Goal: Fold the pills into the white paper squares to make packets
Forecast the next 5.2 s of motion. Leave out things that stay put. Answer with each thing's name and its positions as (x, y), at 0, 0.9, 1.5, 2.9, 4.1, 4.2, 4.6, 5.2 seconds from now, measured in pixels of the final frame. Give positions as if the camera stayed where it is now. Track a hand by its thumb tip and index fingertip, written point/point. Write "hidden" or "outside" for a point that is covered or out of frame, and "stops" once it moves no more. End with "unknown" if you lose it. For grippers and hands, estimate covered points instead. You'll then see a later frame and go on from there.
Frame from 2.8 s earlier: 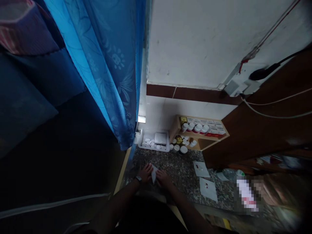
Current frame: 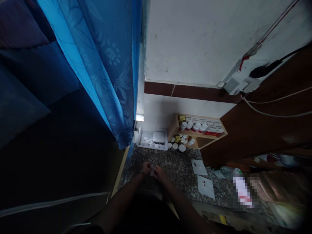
white paper square with pills: (152, 170) (153, 172) (152, 171) (153, 173) (154, 174) (153, 174) (155, 176) (154, 176)
left hand: (150, 169)/(151, 169) (150, 175)/(151, 175) (150, 179)/(152, 173) (153, 188)/(155, 176) (152, 183)/(154, 174) stops

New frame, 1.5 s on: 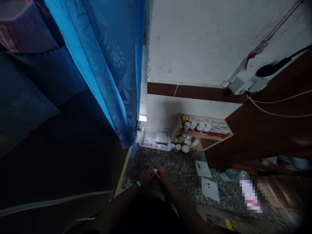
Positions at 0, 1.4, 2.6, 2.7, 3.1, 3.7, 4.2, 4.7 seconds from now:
white paper square with pills: (155, 172) (156, 173) (156, 174) (156, 174) (158, 176) (157, 177) (156, 179) (156, 174)
left hand: (152, 179)/(155, 173) (155, 188)/(157, 176) (154, 183)/(157, 175) (155, 183)/(158, 174) (156, 183)/(158, 173) (154, 182)/(157, 176) (154, 182)/(157, 175) unknown

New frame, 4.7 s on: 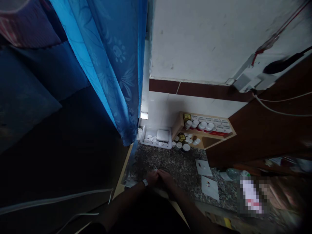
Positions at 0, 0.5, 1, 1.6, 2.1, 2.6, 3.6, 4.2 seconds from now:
right hand: (161, 177)/(155, 172) (160, 178)/(155, 173) (157, 175)/(154, 174) (157, 174)/(155, 176) (158, 171)/(156, 172) stops

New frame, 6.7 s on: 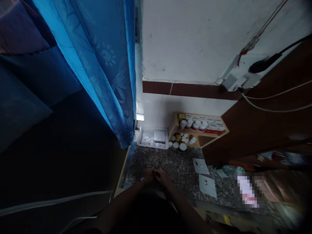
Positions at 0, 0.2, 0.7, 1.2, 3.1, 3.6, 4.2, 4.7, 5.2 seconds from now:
white paper square with pills: hidden hidden hidden (152, 174) (156, 144) hidden hidden hidden hidden
white paper square with pills: (201, 166) (201, 166) (201, 166) (201, 166) (201, 166) (201, 166) (189, 164) (168, 171) (169, 171)
right hand: (156, 176)/(154, 175) (156, 176)/(154, 176) (155, 173)/(154, 172) (160, 174)/(156, 172) (156, 143)/(156, 142) (184, 169)/(186, 167) (187, 173)/(187, 170) (172, 183)/(170, 178) (195, 190)/(196, 185)

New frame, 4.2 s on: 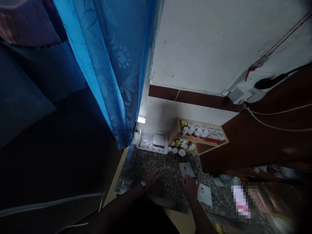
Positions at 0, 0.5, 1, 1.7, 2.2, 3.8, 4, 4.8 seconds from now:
white paper square with pills: (187, 170) (166, 176) (167, 177) (150, 173) stops
white paper square with pills: (204, 194) (204, 194) (204, 194) (171, 177) (166, 175) stops
left hand: (159, 184)/(161, 176) (164, 195)/(166, 184) (166, 195)/(167, 185) (152, 189)/(152, 179) (149, 188)/(149, 179) unknown
right hand: (184, 179)/(185, 176) (169, 188)/(167, 183) (191, 197)/(193, 192) (164, 187)/(164, 181) (159, 185)/(158, 180) (150, 180)/(147, 174) (153, 180)/(150, 178) (154, 182)/(150, 178)

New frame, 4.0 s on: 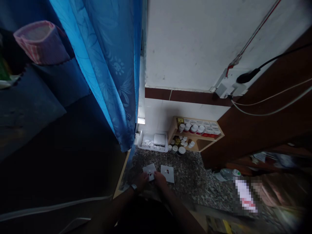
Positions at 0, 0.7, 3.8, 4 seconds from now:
left hand: (147, 179)/(149, 179) (147, 181)/(147, 180) (153, 182)/(154, 174) (154, 183)/(154, 173)

